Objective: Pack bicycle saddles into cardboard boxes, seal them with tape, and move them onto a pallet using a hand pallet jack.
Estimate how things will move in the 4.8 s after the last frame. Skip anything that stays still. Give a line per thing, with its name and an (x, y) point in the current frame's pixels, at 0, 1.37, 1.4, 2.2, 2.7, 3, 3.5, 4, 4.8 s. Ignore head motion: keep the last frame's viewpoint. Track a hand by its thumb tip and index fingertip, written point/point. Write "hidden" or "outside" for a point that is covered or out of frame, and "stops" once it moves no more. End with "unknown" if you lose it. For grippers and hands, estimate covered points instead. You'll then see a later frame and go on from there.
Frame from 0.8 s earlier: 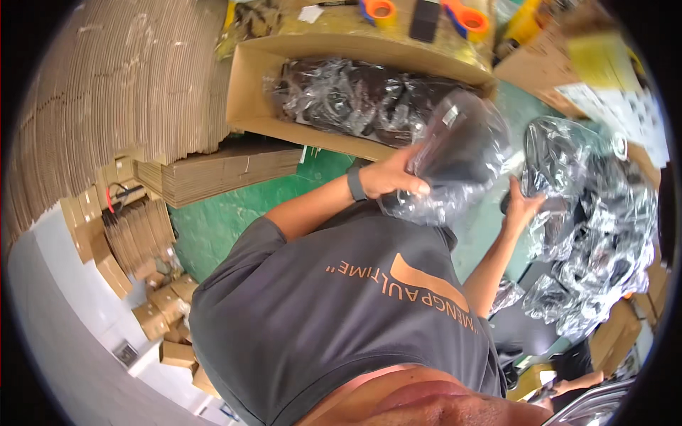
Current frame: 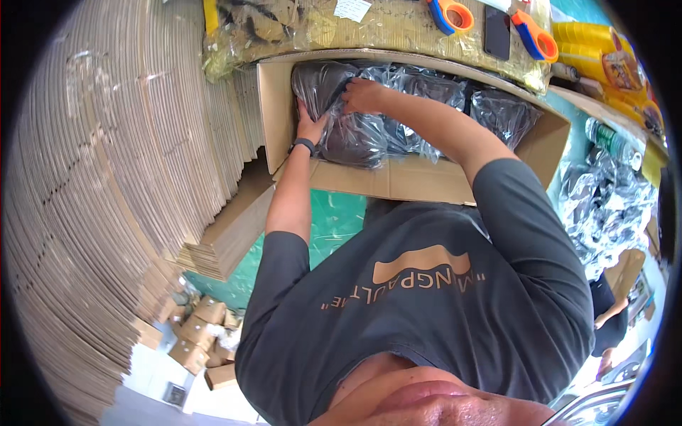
black saddle in clear plastic bag: (354, 134) (344, 114) stops
black saddle in clear plastic bag: hidden (543, 217) (547, 214) (528, 168) (389, 85) (380, 81) (404, 90) stops
black saddle in clear plastic bag: hidden (582, 207) (582, 207) (564, 198) (435, 144) (428, 137) (415, 135) stops
black saddle in clear plastic bag: hidden hidden hidden hidden hidden hidden (618, 177) (624, 181) (528, 225)
black saddle in clear plastic bag: hidden hidden hidden hidden hidden hidden (593, 276) (593, 276) (581, 249)
left hand: (330, 114)/(296, 97) (529, 232)/(535, 201) (530, 234)/(536, 202) (517, 204)/(509, 160) (405, 106)/(364, 89) (394, 112)/(361, 94) (428, 141)/(413, 111) (586, 196)/(595, 175) (509, 229)/(511, 208)
right hand: (356, 109)/(350, 110) (545, 235)/(546, 223) (549, 235)/(551, 220) (552, 221)/(560, 204) (445, 124)/(436, 122) (423, 114)/(421, 111) (607, 186)/(610, 196) (619, 191)/(619, 203) (564, 229)/(573, 235)

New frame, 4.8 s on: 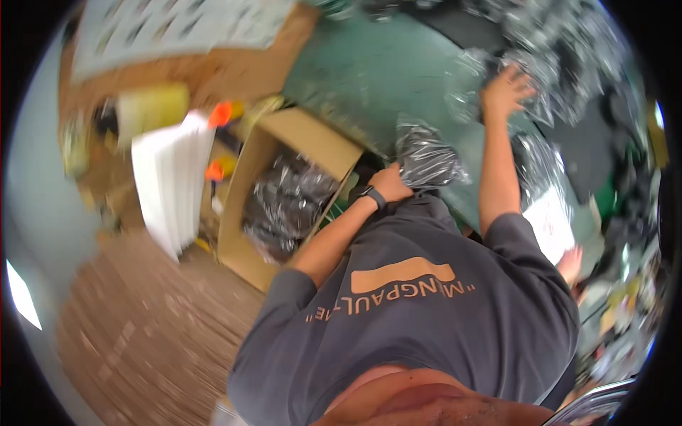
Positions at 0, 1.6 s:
black saddle in clear plastic bag: (428, 158) (289, 161)
black saddle in clear plastic bag: (497, 85) (276, 213)
left hand: (408, 190)/(397, 168) (311, 171)/(303, 177)
right hand: (499, 80)/(517, 65) (303, 155)/(304, 166)

